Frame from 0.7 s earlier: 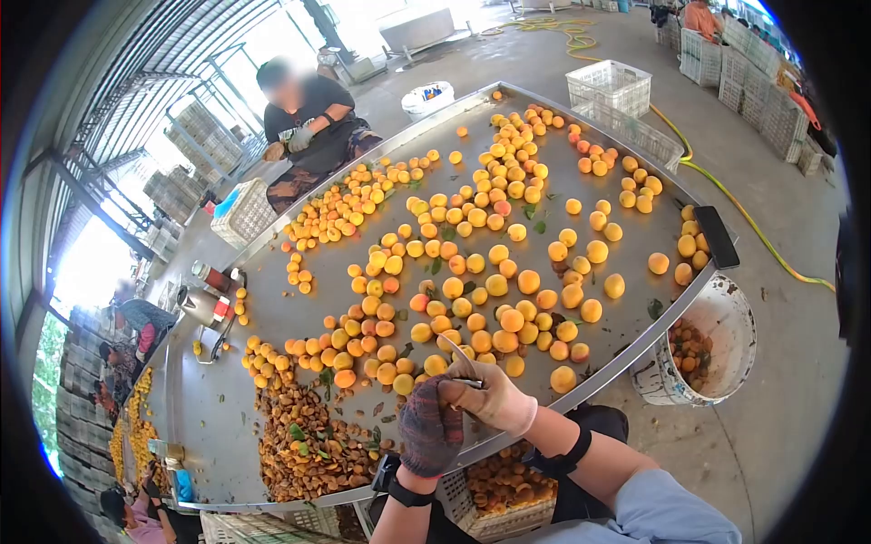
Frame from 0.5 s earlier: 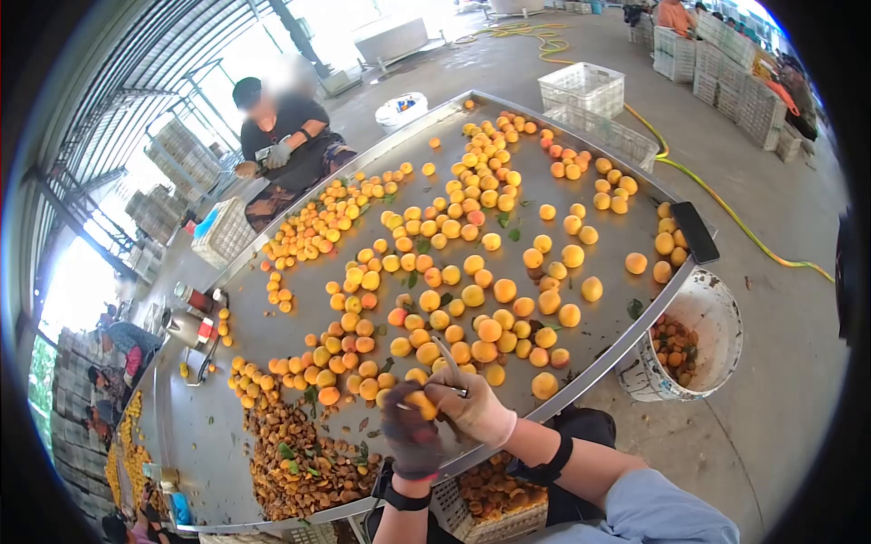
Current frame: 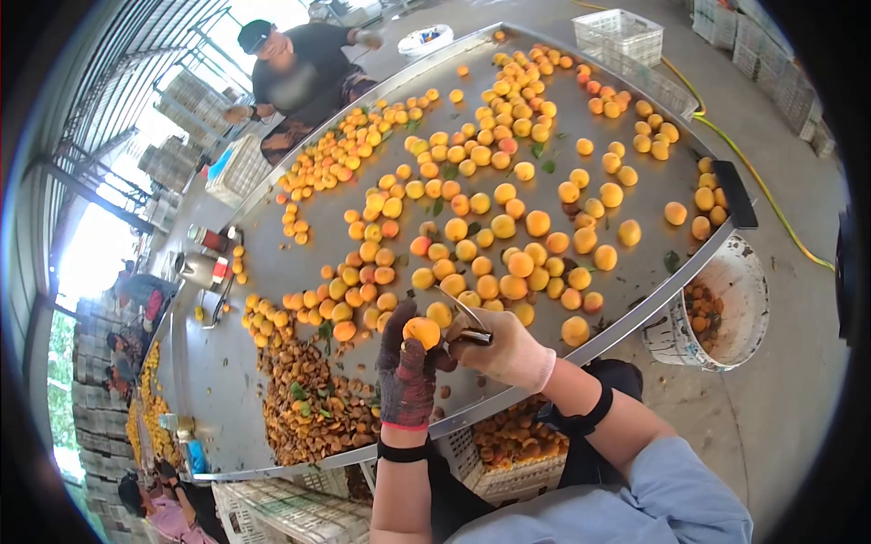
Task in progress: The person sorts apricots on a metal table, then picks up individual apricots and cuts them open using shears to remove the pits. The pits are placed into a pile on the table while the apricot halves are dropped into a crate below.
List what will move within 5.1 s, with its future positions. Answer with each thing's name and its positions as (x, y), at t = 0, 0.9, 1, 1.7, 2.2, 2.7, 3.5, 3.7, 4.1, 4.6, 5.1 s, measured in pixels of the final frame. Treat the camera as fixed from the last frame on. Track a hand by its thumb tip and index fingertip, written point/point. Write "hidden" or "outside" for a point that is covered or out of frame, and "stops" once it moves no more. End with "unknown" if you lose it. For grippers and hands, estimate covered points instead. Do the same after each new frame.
curved fruit knife with red handle: (476, 324) (445, 361) (445, 362) (446, 362) (443, 375) (466, 321) (527, 298) (520, 286) (507, 290) (519, 284) (442, 335)
orange apricot: (422, 332) (406, 341) (404, 343) (404, 348) (417, 357) (424, 362) (461, 371) (463, 373) (448, 370) (465, 370) (455, 371)
left hand: (406, 339)/(419, 318) (377, 340)/(405, 324) (373, 341)/(403, 324) (374, 348)/(407, 333) (428, 363)/(412, 332) (420, 367)/(418, 337) (440, 352)/(465, 360) (440, 353)/(467, 360) (424, 348)/(457, 365) (448, 346)/(473, 353) (415, 334)/(433, 331)
right hand: (458, 350)/(451, 339) (459, 371)/(449, 360) (460, 370)/(450, 360) (458, 372)/(448, 362) (454, 398)/(442, 403) (441, 363)/(439, 357) (475, 300)/(465, 282) (475, 295)/(464, 277) (486, 273)/(480, 261) (487, 280)/(482, 265) (449, 345)/(440, 335)

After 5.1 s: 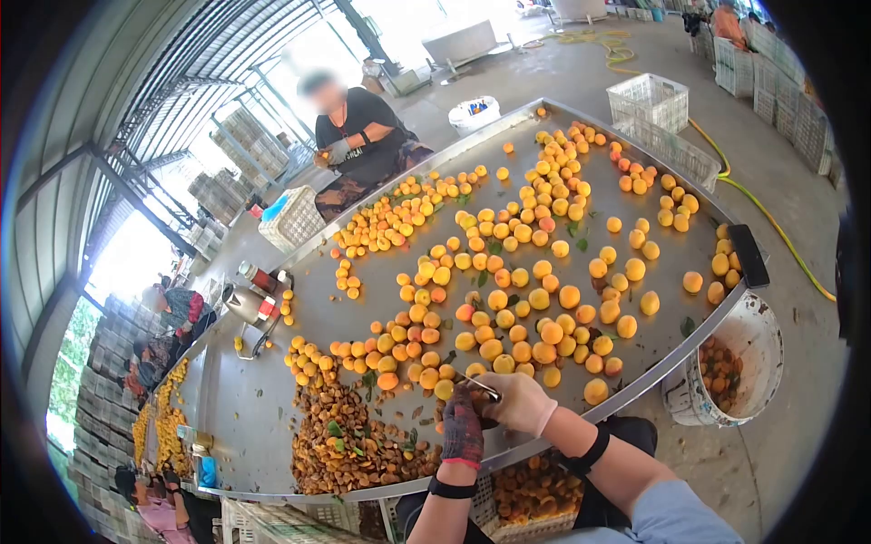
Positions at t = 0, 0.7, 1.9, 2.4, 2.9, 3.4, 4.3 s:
curved fruit knife with red handle: (480, 388) (517, 374) (505, 390) (482, 423) (484, 412) (523, 367) (501, 405)
yellow-orange apricot: (538, 424) (538, 424) (458, 405) (459, 412) (474, 403) (447, 400) (449, 413)
left hand: (456, 386)/(471, 385) (471, 416)/(480, 407) (456, 416)/(458, 390) (467, 422)/(459, 400) (488, 415)/(463, 386) (458, 409)/(435, 383) (423, 402)/(448, 391)
right hand: (486, 396)/(479, 387) (496, 386)/(495, 382) (487, 417)/(482, 399) (481, 434)/(474, 428) (479, 426)/(476, 416) (500, 410)/(489, 402) (494, 411)/(482, 409)

